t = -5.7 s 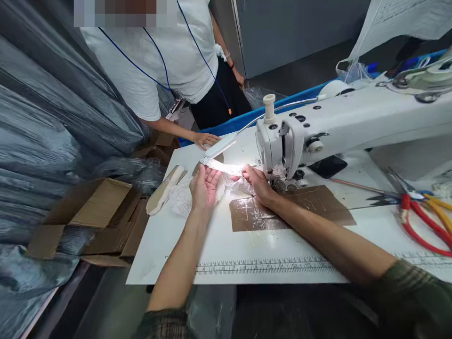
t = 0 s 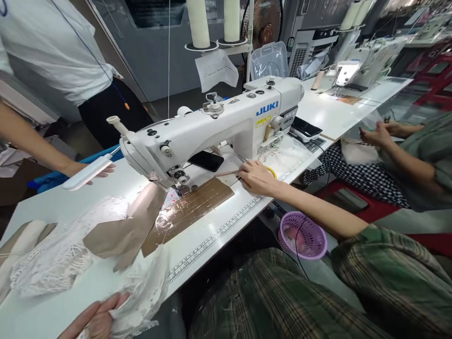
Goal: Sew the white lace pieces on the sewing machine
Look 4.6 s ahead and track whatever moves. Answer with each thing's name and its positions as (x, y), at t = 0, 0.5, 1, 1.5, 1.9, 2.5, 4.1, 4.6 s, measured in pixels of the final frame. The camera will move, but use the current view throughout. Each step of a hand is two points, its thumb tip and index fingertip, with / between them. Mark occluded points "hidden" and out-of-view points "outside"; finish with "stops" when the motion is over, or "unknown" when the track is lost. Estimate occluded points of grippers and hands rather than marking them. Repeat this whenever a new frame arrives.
white lace piece: hidden hidden (158, 278) (130, 302) (125, 306) (164, 261) hidden (79, 307)
white lace piece: hidden hidden hidden hidden hidden hidden (175, 239) (158, 239)
blue thread snips: hidden hidden (227, 179) (187, 214) (179, 230) (202, 208) (224, 186) (224, 186)
right hand: (244, 178)/(241, 178) (233, 169)/(234, 171) (219, 162)/(223, 167) (176, 217)/(182, 229) (165, 230)/(176, 245) (180, 213)/(184, 222) (200, 219)/(194, 207) (166, 229)/(161, 227)

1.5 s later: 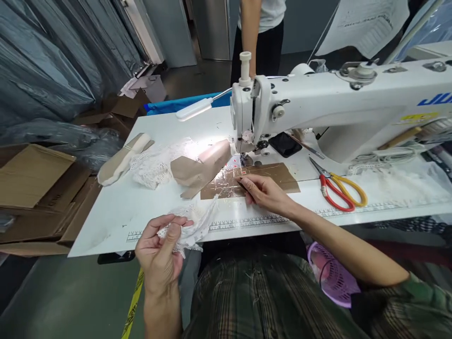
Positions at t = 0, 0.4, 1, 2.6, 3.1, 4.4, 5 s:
white lace piece: (189, 227) (186, 228) (226, 214) hidden (159, 209) stops
white lace piece: hidden hidden hidden (231, 200) (217, 191) (195, 147) (196, 146)
blue thread snips: (245, 184) (231, 193) (262, 186) (288, 176) stops
left hand: (181, 222)/(171, 219) (178, 220)/(172, 218) (233, 203)/(232, 188) unknown
right hand: (241, 182)/(238, 194) (226, 187)/(227, 204) (251, 182)/(245, 190) (260, 195)/(257, 181) (223, 187)/(219, 182) (204, 135)/(205, 140) (200, 136)/(203, 141)

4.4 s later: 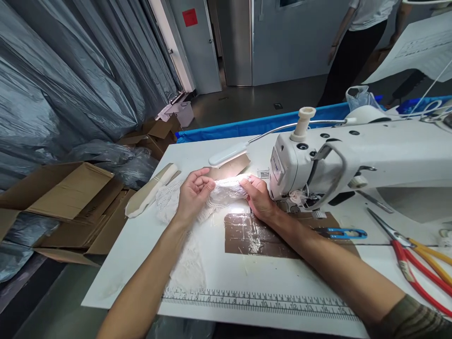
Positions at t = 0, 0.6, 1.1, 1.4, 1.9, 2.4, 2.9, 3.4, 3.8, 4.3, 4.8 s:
white lace piece: (227, 192) (229, 191) (229, 191) (227, 193) (265, 254) (290, 267) (283, 278) (270, 288) (268, 289) (198, 265) (193, 254)
blue thread snips: (341, 233) (341, 233) (341, 233) (341, 233) (341, 233) (326, 233) (309, 230) (275, 249) (267, 259) (311, 248) (329, 247)
beige pattern piece: (230, 168) (230, 168) (230, 168) (230, 168) (230, 168) (230, 168) (230, 168) (230, 168) (230, 168) (230, 168) (242, 182)
left hand: (218, 183)/(210, 172) (223, 186)/(214, 172) (217, 184)/(211, 174) (215, 185)/(208, 176) (215, 209)/(217, 200) (268, 246)/(254, 250) (269, 260)/(255, 261) (262, 267)/(253, 236) (263, 275)/(248, 232) (208, 245)/(204, 221) (259, 222)/(253, 209)
right hand: (238, 179)/(238, 182) (234, 181)/(236, 183) (238, 179)/(244, 183) (240, 178)/(243, 183) (283, 238)/(279, 233) (340, 264)/(327, 247) (316, 237)/(312, 242) (275, 243)/(281, 266) (262, 251)/(270, 269) (302, 242)/(303, 240) (318, 247)/(308, 233)

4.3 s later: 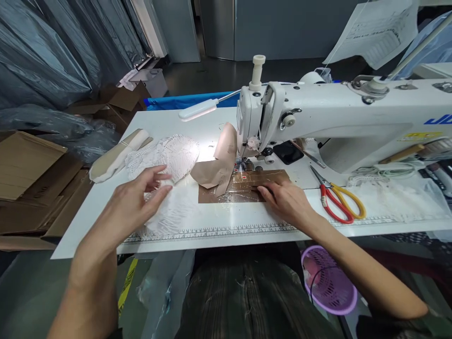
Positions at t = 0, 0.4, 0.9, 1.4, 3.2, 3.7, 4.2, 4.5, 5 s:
blue thread snips: (263, 189) (273, 183) stops
beige pattern piece: (218, 163) (214, 147) stops
metal bobbin case: hidden hidden hidden hidden hidden hidden hidden (230, 269) (248, 281)
left hand: (178, 190)/(174, 172) (227, 178)/(223, 170) (238, 165)/(239, 169) (246, 175)/(242, 181) unknown
right hand: (258, 188)/(260, 190) (270, 192)/(265, 184) (273, 192)/(266, 185) (272, 192)/(266, 184) (285, 208)/(280, 189) (285, 206)/(281, 189) (291, 211)/(289, 193) (256, 269)/(247, 264) (252, 294)/(244, 275)

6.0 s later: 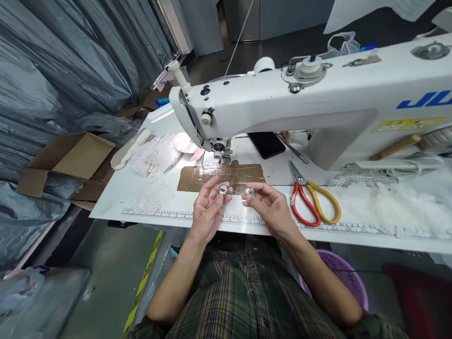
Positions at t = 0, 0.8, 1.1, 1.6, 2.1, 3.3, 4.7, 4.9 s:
blue thread snips: (268, 190) (268, 190) (258, 188) (263, 189) (294, 177) (276, 180) stops
metal bobbin case: (224, 190) (226, 189) (223, 190) (223, 198) (206, 209) (205, 201) stops
bobbin with white thread: (249, 191) (310, 186) (225, 189) (240, 201) (240, 201) (240, 200) (199, 273) (200, 270)
left hand: (225, 195)/(218, 177) (231, 194)/(220, 179) (229, 197)/(219, 183) (226, 207)/(222, 194) (205, 218)/(201, 208) (203, 208)/(204, 199) (194, 286)/(197, 282) (197, 282)/(198, 279)
right hand: (244, 198)/(246, 188) (311, 186)/(315, 183) (264, 202)/(258, 193) (256, 202)/(248, 187) (273, 186)/(277, 182) (235, 209)/(231, 196) (198, 295)/(206, 287) (207, 279)/(214, 277)

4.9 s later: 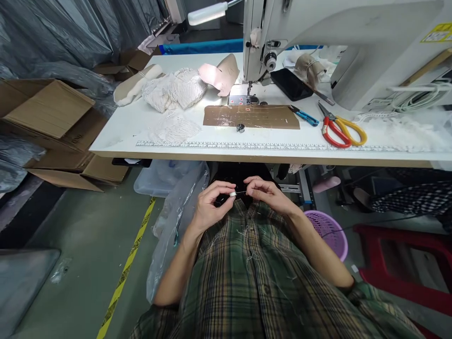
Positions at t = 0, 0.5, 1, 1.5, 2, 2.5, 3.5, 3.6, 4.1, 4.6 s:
bobbin with white thread: (232, 194) (225, 187) (220, 182) (226, 178) (230, 177) (217, 207) hidden hidden hidden hidden
small black drawer: (129, 162) (129, 162) (129, 162) (129, 162) (129, 162) (129, 162) (119, 185) stops
left hand: (235, 198)/(236, 195) (228, 189)/(227, 187) (217, 181)/(223, 185) (228, 179)/(229, 181) (226, 191)/(228, 196) (153, 214)/(151, 228) (105, 196)/(119, 187) (105, 196)/(120, 188) (106, 195)/(121, 187) (106, 194)/(123, 191)
right hand: (247, 192)/(248, 198) (253, 180)/(252, 175) (220, 180)/(219, 180) (229, 172)/(226, 175) (232, 176)/(232, 176) (205, 208)/(212, 216) (116, 171)/(106, 176) (123, 174)/(116, 179) (135, 199)/(134, 197) (132, 201)/(126, 195)

